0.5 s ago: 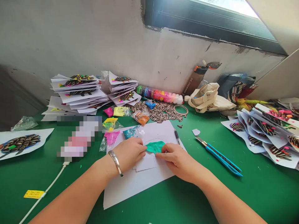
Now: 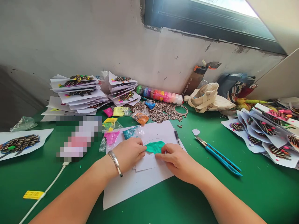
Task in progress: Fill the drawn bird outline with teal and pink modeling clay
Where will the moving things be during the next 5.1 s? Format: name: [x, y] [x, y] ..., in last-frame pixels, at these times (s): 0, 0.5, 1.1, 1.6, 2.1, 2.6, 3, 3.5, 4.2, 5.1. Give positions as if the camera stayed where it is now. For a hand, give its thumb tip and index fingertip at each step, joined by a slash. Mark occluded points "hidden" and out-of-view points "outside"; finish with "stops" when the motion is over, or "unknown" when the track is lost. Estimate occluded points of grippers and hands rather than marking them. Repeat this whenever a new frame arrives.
right hand: [169, 159]/[155, 159] [165, 157]/[152, 156] [166, 158]/[150, 155] [167, 158]/[152, 157] [167, 158]/[153, 158] [167, 159]/[155, 160] [168, 158]/[154, 159] [155, 160]/[149, 152] [157, 162]/[151, 154] [152, 165]/[147, 153]

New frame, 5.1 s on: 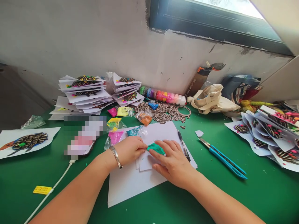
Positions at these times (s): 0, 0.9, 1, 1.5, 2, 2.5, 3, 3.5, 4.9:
left hand: [145, 150]/[148, 153] [144, 146]/[147, 150] [144, 146]/[146, 150] [144, 146]/[147, 150] [144, 147]/[147, 150] [144, 147]/[147, 150] [144, 147]/[147, 151] [144, 147]/[147, 150] [152, 160]/[154, 138]
right hand: [155, 164]/[150, 152] [151, 158]/[147, 149] [152, 156]/[148, 147] [152, 155]/[148, 146] [153, 155]/[149, 145] [154, 151]/[151, 144] [154, 151]/[150, 144] [156, 149]/[154, 143] [163, 151]/[161, 142]

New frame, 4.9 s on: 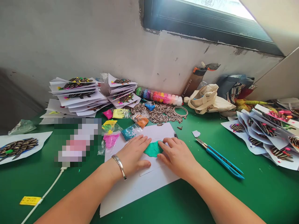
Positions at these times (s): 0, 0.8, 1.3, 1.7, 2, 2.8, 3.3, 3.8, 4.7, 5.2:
right hand: [160, 153]/[158, 144] [161, 150]/[160, 142] [163, 150]/[162, 145] [163, 149]/[162, 146] [160, 150]/[159, 141] [159, 151]/[156, 140] [160, 151]/[156, 142] [158, 154]/[155, 143] [157, 155]/[155, 144] [157, 159]/[153, 148]

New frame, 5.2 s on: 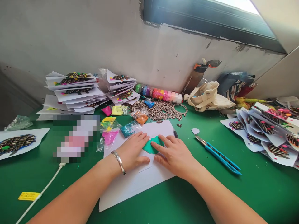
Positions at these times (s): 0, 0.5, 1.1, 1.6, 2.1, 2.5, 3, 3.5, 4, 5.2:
right hand: [156, 156]/[151, 144] [154, 150]/[152, 138] [157, 148]/[155, 138] [158, 146]/[155, 136] [157, 145]/[155, 136] [157, 146]/[155, 138] [155, 147]/[153, 136] [154, 149]/[152, 136] [155, 151]/[152, 137] [152, 149]/[150, 139]

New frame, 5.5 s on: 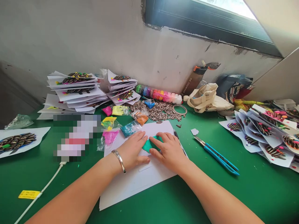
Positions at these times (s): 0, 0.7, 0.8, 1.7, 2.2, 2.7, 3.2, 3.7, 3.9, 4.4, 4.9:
left hand: [149, 161]/[149, 138] [150, 160]/[150, 137] [150, 159]/[150, 138] [148, 159]/[148, 137] [148, 159]/[148, 137] [149, 160]/[148, 137] [149, 159]/[149, 138] [149, 155]/[148, 137] [146, 155]/[148, 137] stops
right hand: [152, 149]/[150, 139] [152, 153]/[150, 140] [151, 154]/[150, 141] [150, 152]/[147, 140] [153, 147]/[151, 134] [152, 147]/[151, 135] [157, 146]/[156, 135] [163, 144]/[159, 135] [161, 151]/[156, 141] [161, 155]/[155, 145] [161, 153]/[155, 142]

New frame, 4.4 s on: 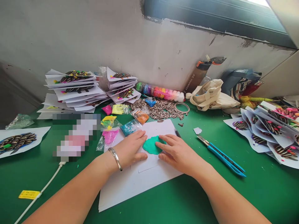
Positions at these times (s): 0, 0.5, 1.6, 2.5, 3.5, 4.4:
left hand: [146, 156]/[149, 138] [146, 155]/[148, 138] [147, 156]/[150, 139] [147, 156]/[149, 139] [148, 156]/[150, 144] [147, 156]/[151, 139]
right hand: [161, 155]/[155, 145] [162, 153]/[156, 142] [165, 157]/[159, 146] [165, 159]/[158, 148] [148, 169]/[144, 149] [146, 166]/[144, 145]

